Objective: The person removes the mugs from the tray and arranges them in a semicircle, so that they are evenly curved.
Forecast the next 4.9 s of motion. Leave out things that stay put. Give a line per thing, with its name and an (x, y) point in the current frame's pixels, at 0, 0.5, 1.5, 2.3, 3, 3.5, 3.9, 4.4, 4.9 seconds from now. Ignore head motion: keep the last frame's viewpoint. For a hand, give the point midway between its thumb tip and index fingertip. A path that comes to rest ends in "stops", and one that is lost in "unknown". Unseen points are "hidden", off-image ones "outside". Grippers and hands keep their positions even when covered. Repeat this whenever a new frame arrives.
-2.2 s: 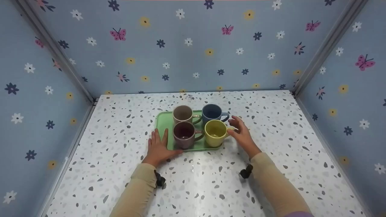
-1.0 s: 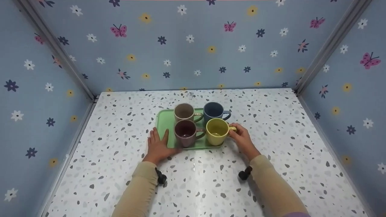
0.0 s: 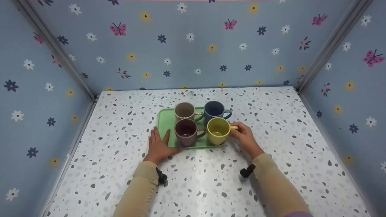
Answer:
yellow mug: (218, 131) (225, 129) (241, 129) (243, 127) (245, 121) (246, 115) stops
right hand: (225, 125) (232, 123) (248, 124) (250, 123) (251, 115) (252, 111) (252, 108) stops

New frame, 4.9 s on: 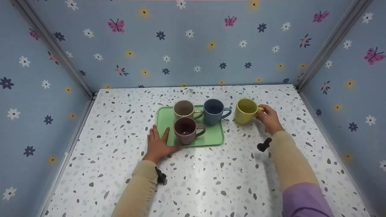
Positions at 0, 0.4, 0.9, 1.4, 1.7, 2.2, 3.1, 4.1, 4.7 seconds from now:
right hand: (252, 105) (251, 102) (251, 101) (255, 97) (251, 90) (233, 93) (221, 106) stops

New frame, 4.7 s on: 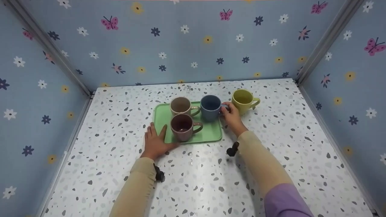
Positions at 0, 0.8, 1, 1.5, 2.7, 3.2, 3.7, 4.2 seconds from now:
blue mug: (210, 108) (210, 108) (211, 108) (211, 106) (232, 108) (240, 110) (244, 112) (249, 115)
right hand: (218, 103) (217, 103) (217, 103) (219, 101) (241, 103) (248, 104) (252, 107) (257, 110)

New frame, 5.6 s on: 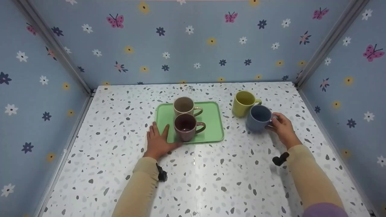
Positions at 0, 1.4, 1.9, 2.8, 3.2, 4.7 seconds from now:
right hand: (266, 113) (269, 109) (270, 108) (275, 99) (268, 93) (213, 106)

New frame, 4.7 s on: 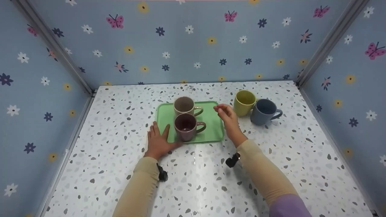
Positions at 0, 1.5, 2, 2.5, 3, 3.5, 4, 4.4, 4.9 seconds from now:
purple mug: (186, 127) (186, 126) (186, 127) (189, 126) (193, 125) (200, 124) (207, 122) (213, 120) (221, 120)
right hand: (213, 105) (193, 121) (193, 121) (196, 120) (201, 120) (208, 118) (214, 117) (221, 115) (229, 115)

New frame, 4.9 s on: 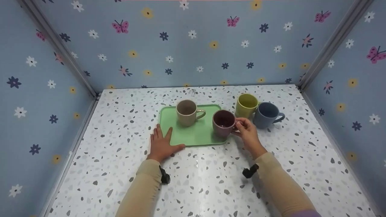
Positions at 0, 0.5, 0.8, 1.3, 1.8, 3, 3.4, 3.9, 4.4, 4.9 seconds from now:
purple mug: (224, 123) (230, 123) (234, 124) (242, 125) (249, 128) (261, 134) (263, 134) (266, 134) (270, 133) (272, 133)
right hand: (231, 118) (238, 119) (242, 120) (249, 122) (256, 123) (268, 128) (270, 128) (273, 127) (277, 127) (280, 127)

